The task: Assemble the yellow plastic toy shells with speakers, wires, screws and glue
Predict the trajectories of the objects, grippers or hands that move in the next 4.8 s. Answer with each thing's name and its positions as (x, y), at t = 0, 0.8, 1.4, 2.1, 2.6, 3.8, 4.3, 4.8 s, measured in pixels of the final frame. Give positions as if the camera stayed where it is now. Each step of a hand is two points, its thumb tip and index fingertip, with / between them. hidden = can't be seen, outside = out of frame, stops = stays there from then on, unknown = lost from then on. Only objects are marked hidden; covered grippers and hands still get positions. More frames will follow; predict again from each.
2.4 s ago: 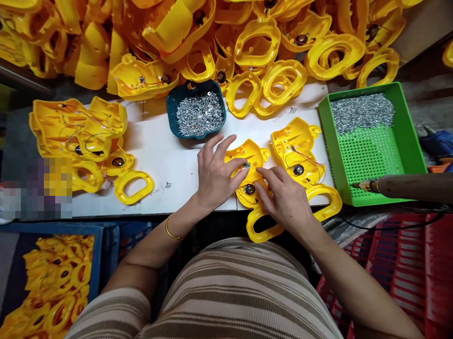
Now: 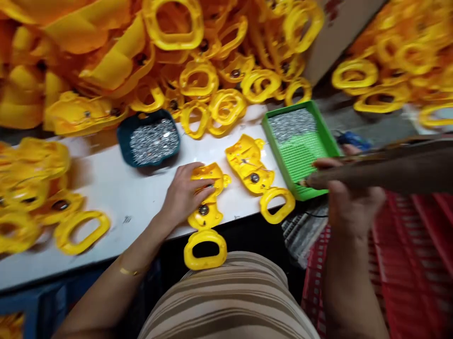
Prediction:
yellow toy shell with ring handle and speaker: (206, 207) (214, 213) (214, 212) (214, 211) (208, 205) (203, 205) (187, 201) (196, 202)
gray electric screwdriver: hidden outside (445, 107) (436, 107) (314, 161) hidden (339, 134) (366, 140)
left hand: (211, 184)/(215, 182) (214, 190)/(213, 186) (213, 189)/(213, 186) (212, 190)/(212, 185) (215, 182)/(216, 177) (213, 178)/(213, 177) (199, 180)/(203, 177) (244, 163)/(250, 154)

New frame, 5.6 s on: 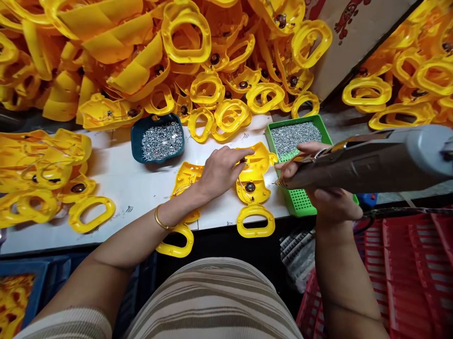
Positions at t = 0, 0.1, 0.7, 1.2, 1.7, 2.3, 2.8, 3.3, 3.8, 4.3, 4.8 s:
yellow toy shell with ring handle and speaker: (253, 186) (253, 186) (252, 187) (248, 191) stops
gray electric screwdriver: (368, 165) (372, 167) (374, 204) (374, 204) (374, 204) (385, 215) outside outside outside (450, 126) (400, 150)
left hand: (243, 162)/(252, 152) (244, 161)/(253, 152) (252, 165)/(260, 145) (253, 164)/(262, 147) (256, 168)/(257, 167) (253, 170)/(253, 172) stops
right hand: (319, 191)/(304, 149) (347, 185)/(303, 150) (257, 163)/(259, 166) (261, 163)/(261, 165) (268, 157)/(269, 159) (350, 232)/(326, 181) (408, 140)/(382, 140) (393, 125)/(374, 122) (379, 124)/(367, 126) (376, 121)/(373, 127) outside/(420, 118)

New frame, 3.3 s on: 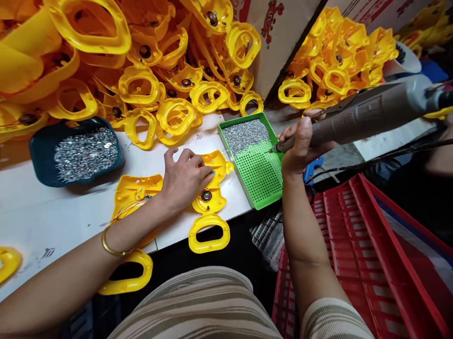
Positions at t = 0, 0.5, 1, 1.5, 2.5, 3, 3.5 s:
gray electric screwdriver: (357, 116) (347, 111) (344, 112) (313, 134) (266, 130) (281, 122) (299, 113)
right hand: (309, 113)/(300, 111) (301, 113)/(296, 115) (299, 110)/(299, 116) (338, 106)/(319, 106) (223, 140)/(224, 131) unknown

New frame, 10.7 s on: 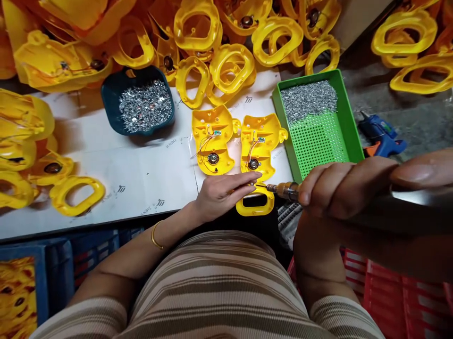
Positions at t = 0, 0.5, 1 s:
gray electric screwdriver: (379, 200) (365, 181) (356, 169)
left hand: (253, 187)/(261, 175) (252, 187)/(264, 173) (253, 193)/(246, 185)

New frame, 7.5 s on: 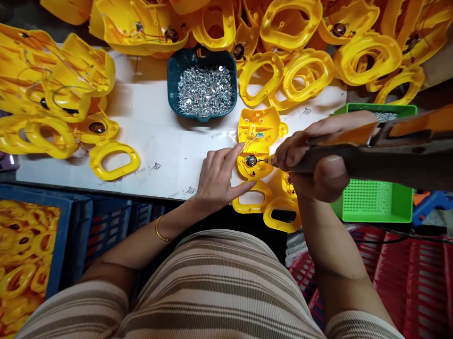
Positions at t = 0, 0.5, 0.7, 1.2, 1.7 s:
gray electric screwdriver: (372, 153) (386, 149) (396, 148) (398, 175) hidden
left hand: (257, 182)/(242, 144) (255, 181)/(245, 142) (255, 179)/(242, 140) (257, 165)/(255, 157) (257, 159)/(256, 156)
right hand: (320, 161)/(314, 138) (294, 158)/(280, 149) (327, 152)/(319, 129) (413, 190)/(380, 152) (444, 257)/(413, 202)

